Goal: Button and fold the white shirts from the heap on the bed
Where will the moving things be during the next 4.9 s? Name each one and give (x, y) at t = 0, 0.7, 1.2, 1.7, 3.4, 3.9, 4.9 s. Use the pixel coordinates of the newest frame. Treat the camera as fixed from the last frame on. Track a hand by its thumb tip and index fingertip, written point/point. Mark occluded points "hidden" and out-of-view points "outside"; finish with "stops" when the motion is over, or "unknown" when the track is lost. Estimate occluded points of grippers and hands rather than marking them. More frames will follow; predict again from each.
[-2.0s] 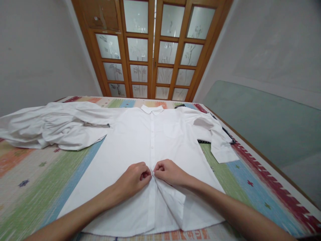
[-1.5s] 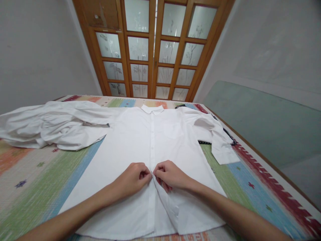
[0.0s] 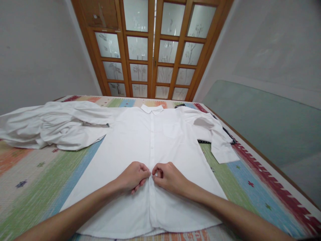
left hand: (151, 174)/(150, 178) (152, 173)/(150, 176) (149, 174)/(148, 177) (147, 178)/(146, 187) (153, 169)/(157, 150) (153, 169)/(157, 150) (164, 122)/(168, 118)

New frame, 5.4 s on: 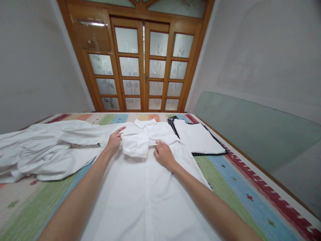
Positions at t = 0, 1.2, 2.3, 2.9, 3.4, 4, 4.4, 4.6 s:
left hand: (128, 138)/(127, 129) (125, 153)/(131, 148) (106, 142)/(104, 142) (105, 137)/(96, 133) (107, 138)/(102, 134) (112, 141)/(108, 137) stops
right hand: (155, 151)/(153, 148) (160, 132)/(156, 130) (168, 123)/(167, 121) (168, 142)/(164, 139) (173, 136)/(171, 137) (179, 134)/(177, 134) (177, 138)/(177, 137) (172, 129)/(173, 131)

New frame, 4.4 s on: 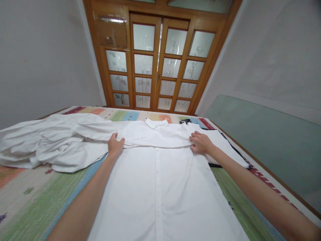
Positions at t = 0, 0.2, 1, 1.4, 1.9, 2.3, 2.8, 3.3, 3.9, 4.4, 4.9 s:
left hand: (123, 138)/(120, 134) (122, 138)/(120, 135) (119, 137)/(117, 134) (118, 137)/(116, 130) (135, 143)/(137, 139) stops
right hand: (192, 144)/(192, 143) (187, 133)/(188, 136) (187, 126)/(185, 125) (179, 127)/(179, 126) (170, 136)/(174, 132) (172, 139)/(178, 134) (186, 140)/(188, 141) (191, 136)/(189, 133) (192, 136)/(189, 130) (191, 140)/(186, 132) (189, 136)/(185, 128)

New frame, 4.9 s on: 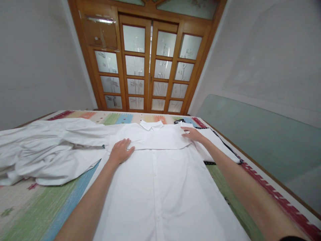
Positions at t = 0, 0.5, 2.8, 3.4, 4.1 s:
left hand: (132, 148)/(131, 142) (132, 148)/(131, 142) (97, 131)/(95, 133) (137, 149)/(140, 145) (134, 145)/(135, 140)
right hand: (183, 135)/(180, 128) (185, 130)/(183, 122) (149, 143)/(152, 136) (151, 137)/(149, 136) (160, 127)/(159, 126)

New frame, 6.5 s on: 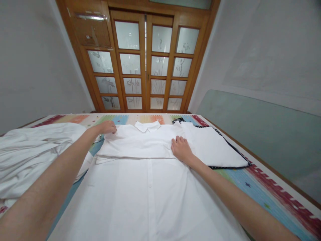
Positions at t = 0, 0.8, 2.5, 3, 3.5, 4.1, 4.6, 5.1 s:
left hand: (116, 129)/(113, 131) (113, 122)/(112, 123) (108, 124)/(112, 125) (108, 126)/(110, 127) (111, 126)/(111, 127) (115, 129)/(109, 130) (112, 128)/(109, 129) (123, 132)/(120, 134)

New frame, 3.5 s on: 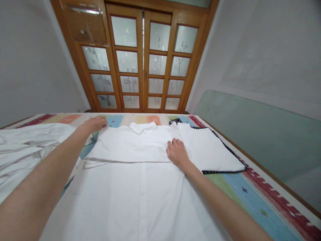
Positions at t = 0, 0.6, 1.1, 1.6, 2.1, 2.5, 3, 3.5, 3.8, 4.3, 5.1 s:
left hand: (104, 127)/(104, 129) (108, 131)/(102, 131) (105, 129)/(102, 131) (115, 134)/(112, 137) (117, 138)/(120, 138) (116, 138)/(118, 138) (115, 137)/(118, 138) (114, 138)/(118, 139) (115, 138)/(118, 138) (118, 143)/(117, 139) (97, 141)/(96, 144)
right hand: (169, 147)/(169, 146) (169, 147)/(169, 146) (169, 147)/(169, 146) (169, 147)/(169, 146) (164, 144)/(161, 141) (124, 141)/(120, 138) (115, 137)/(118, 140) (117, 139)/(121, 141) (117, 139)/(121, 139) (125, 141)/(122, 134) (118, 147)/(117, 142)

